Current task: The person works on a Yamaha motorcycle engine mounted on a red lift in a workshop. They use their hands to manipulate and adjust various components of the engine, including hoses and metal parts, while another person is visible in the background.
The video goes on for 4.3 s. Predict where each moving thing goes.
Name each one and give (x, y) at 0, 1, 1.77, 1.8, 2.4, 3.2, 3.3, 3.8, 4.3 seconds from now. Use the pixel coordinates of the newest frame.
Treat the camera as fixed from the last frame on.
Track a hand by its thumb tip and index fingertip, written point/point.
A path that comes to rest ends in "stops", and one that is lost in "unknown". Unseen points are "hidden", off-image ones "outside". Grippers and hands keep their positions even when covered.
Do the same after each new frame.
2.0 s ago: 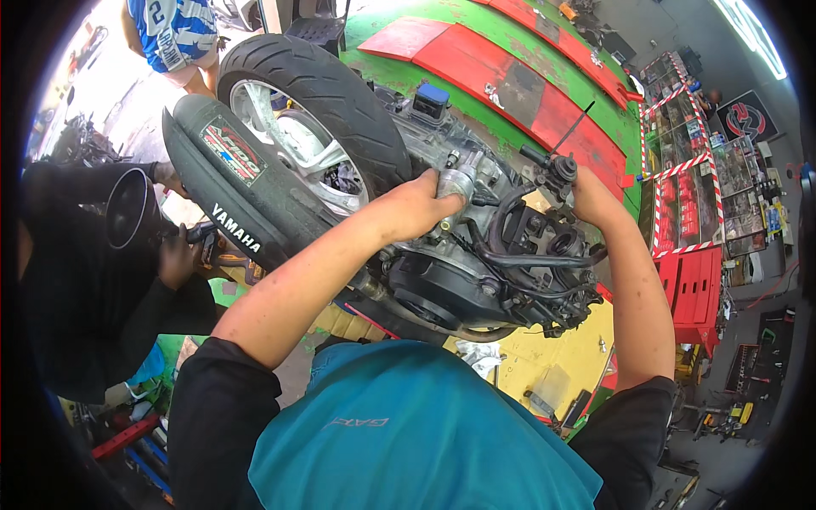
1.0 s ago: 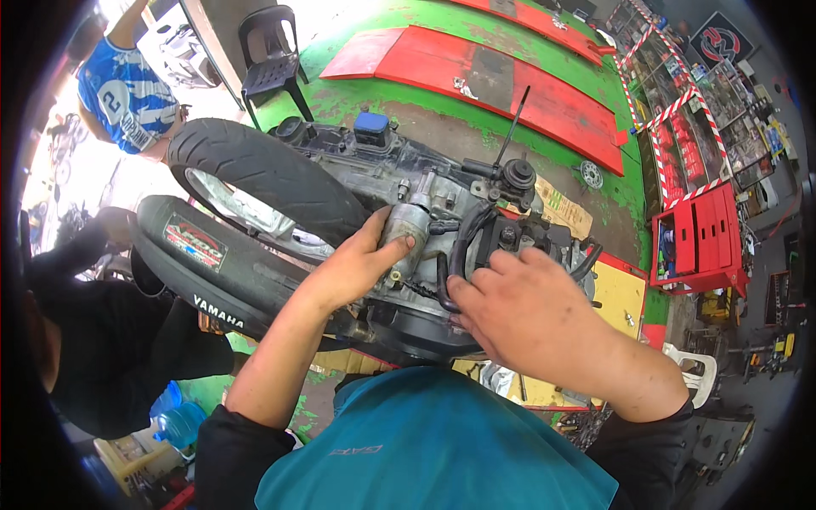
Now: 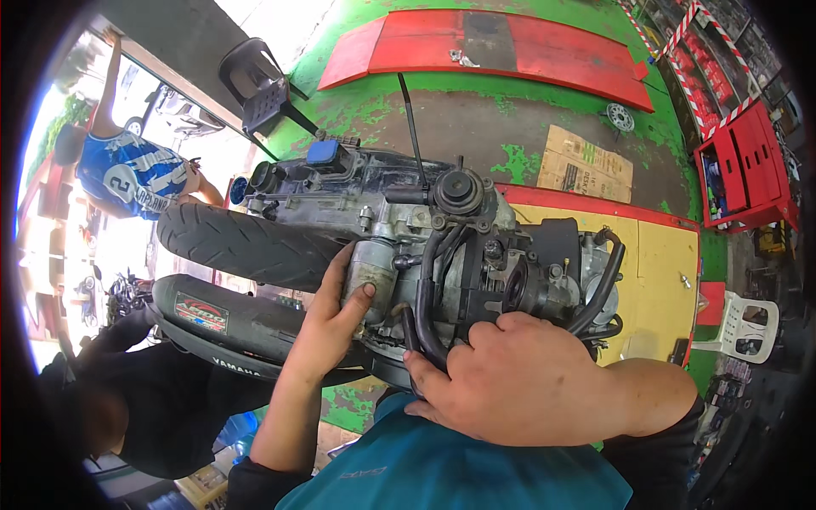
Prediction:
left hand: (370, 286)/(355, 246) (391, 276)/(383, 267) (397, 274)/(366, 254) (398, 274)/(366, 254) (404, 275)/(360, 262) (414, 259)/(381, 256) (405, 253)/(383, 246) (402, 253)/(386, 255) (387, 255)/(375, 264)
right hand: (434, 410)/(426, 362) (449, 392)/(433, 361) (442, 404)/(436, 366) (444, 408)/(437, 368) (469, 432)/(456, 388) (415, 354)/(419, 332) (415, 354)/(419, 335) (422, 388)/(426, 377) (420, 398)/(414, 375)

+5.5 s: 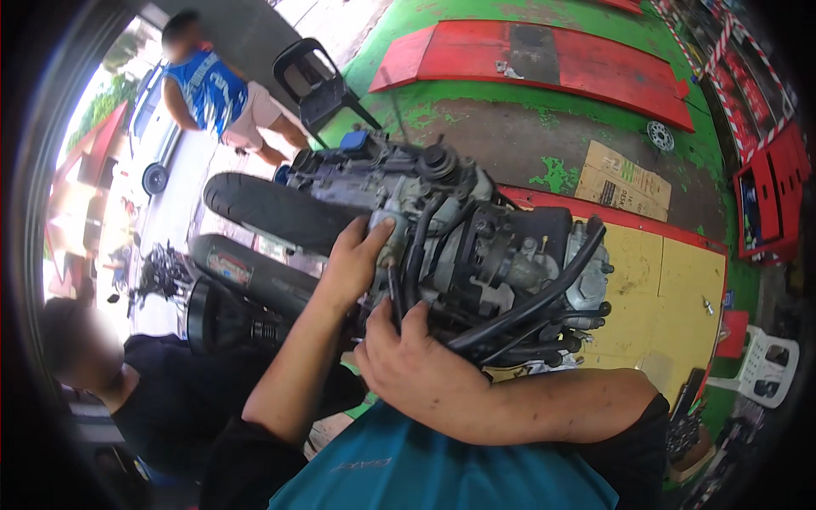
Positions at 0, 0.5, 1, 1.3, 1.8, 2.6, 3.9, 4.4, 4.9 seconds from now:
L-shaped metal socket wrench: hidden hidden hidden hidden hidden (578, 381) (663, 376) (660, 389) (668, 426)
black wire with ring terminal: (339, 343) (339, 343) (339, 343) (339, 343) hidden hidden (349, 312) hidden hidden
left hand: (390, 219)/(390, 228) (377, 236)/(384, 227) (374, 300)/(358, 266) (377, 299)/(352, 262) (371, 290)/(347, 253) (347, 261)/(339, 238) (371, 278)/(362, 255) (350, 276)/(345, 238) (320, 254)/(312, 221)
right hand: (386, 362)/(391, 338) (410, 366)/(410, 340) (376, 293)/(368, 263) (403, 271)/(364, 246) (372, 253)/(349, 225) (575, 398)/(583, 393) (664, 378)/(671, 352) (662, 387)/(662, 371) (684, 406)/(684, 402)

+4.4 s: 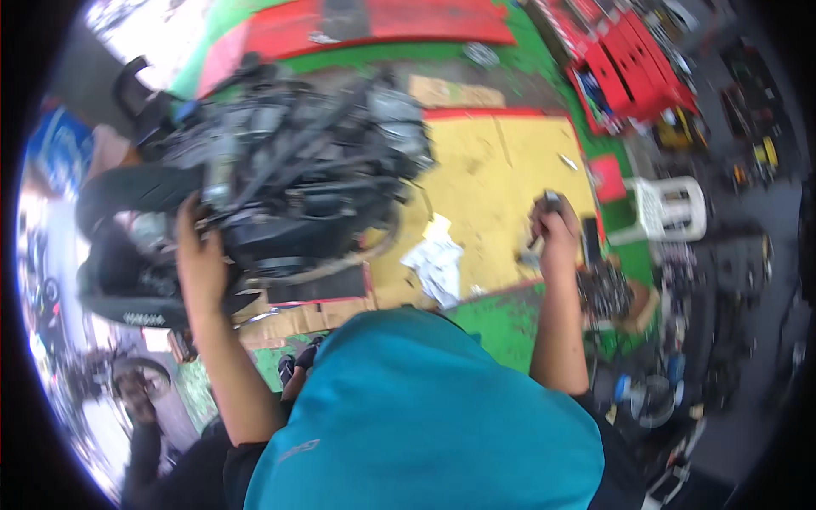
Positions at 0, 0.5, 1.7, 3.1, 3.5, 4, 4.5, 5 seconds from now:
L-shaped metal socket wrench: (546, 217) (584, 263) (423, 260) (224, 199) (217, 181) (194, 165) (200, 197) (186, 170)
black wire with ring terminal: hidden hidden hidden hidden (188, 236) (189, 235) (180, 240) (172, 245)
left hand: (209, 229)/(196, 194) (180, 224)/(166, 196) (197, 269)/(169, 249) (245, 207)/(238, 204) (241, 209)/(230, 204) (244, 208)/(224, 185) (218, 213)/(199, 195) (218, 213)/(213, 202)
right hand: (546, 213)/(538, 201) (588, 239)/(586, 238) (419, 265)/(421, 256) (233, 194)/(226, 185) (227, 198)/(225, 181) (202, 179)/(200, 159) (206, 208)/(209, 186) (191, 178)/(199, 161)

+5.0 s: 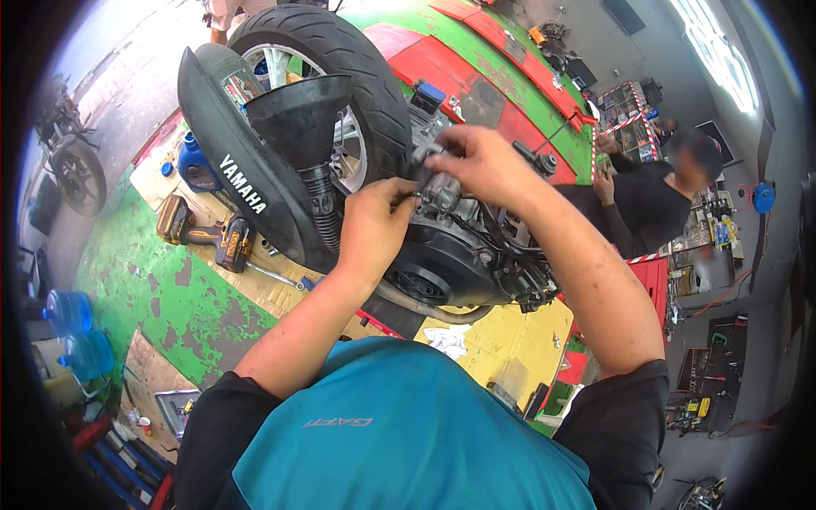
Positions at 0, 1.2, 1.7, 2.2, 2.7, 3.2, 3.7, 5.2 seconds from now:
L-shaped metal socket wrench: (431, 147) (418, 137) (403, 131) (408, 150) (404, 156) (402, 158) (407, 147) (399, 147)
left hand: (411, 199)/(412, 187) (414, 210)/(406, 169) (412, 212)/(402, 161) (408, 221)/(401, 178) (413, 208)/(400, 180) (412, 202)/(407, 192) (406, 206)/(403, 177) (418, 196)/(406, 183)
right hand: (434, 159)/(444, 155) (415, 127)/(406, 110) (394, 131)/(409, 120) (396, 112)/(391, 149) (383, 154)/(406, 153) (390, 167)/(392, 163) (393, 169)/(390, 168) (392, 166)/(404, 161)

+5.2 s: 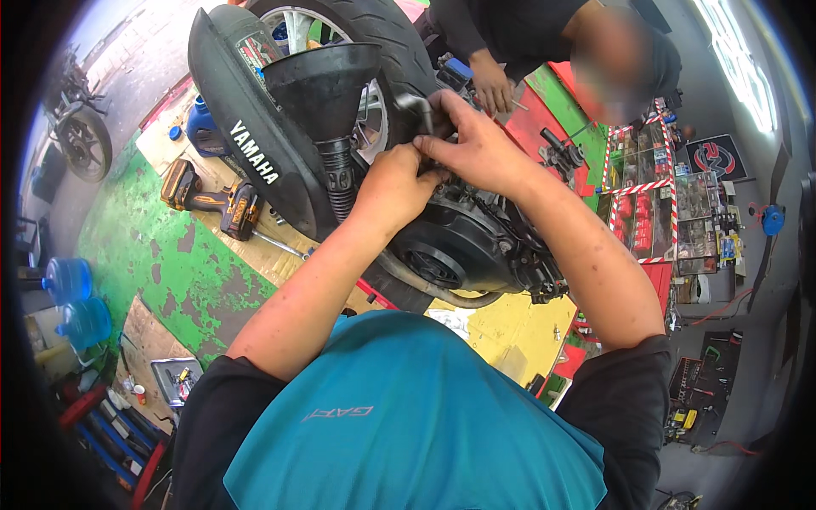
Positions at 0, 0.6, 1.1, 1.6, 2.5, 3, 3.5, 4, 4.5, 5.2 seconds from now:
L-shaped metal socket wrench: (426, 122) (427, 124) (464, 83) (480, 176) (478, 189) (478, 190) (472, 185) (495, 139) (452, 120) (437, 109)
left hand: (440, 175)/(427, 160) (443, 177)/(426, 166) (432, 185)/(431, 166) (429, 183)/(434, 161) (422, 203)/(428, 183) (422, 210)/(432, 190) (432, 200)/(433, 187) (443, 195)/(434, 189) (425, 188)/(423, 141) (435, 178)/(423, 153)
right hand: (417, 141)/(430, 137) (412, 141)/(414, 132) (438, 93)/(443, 100) (484, 188)/(472, 160) (487, 214)/(464, 167) (489, 214)/(465, 168) (488, 204)/(464, 165) (493, 166)/(476, 128) (446, 129)/(440, 120) (425, 131)/(437, 129)

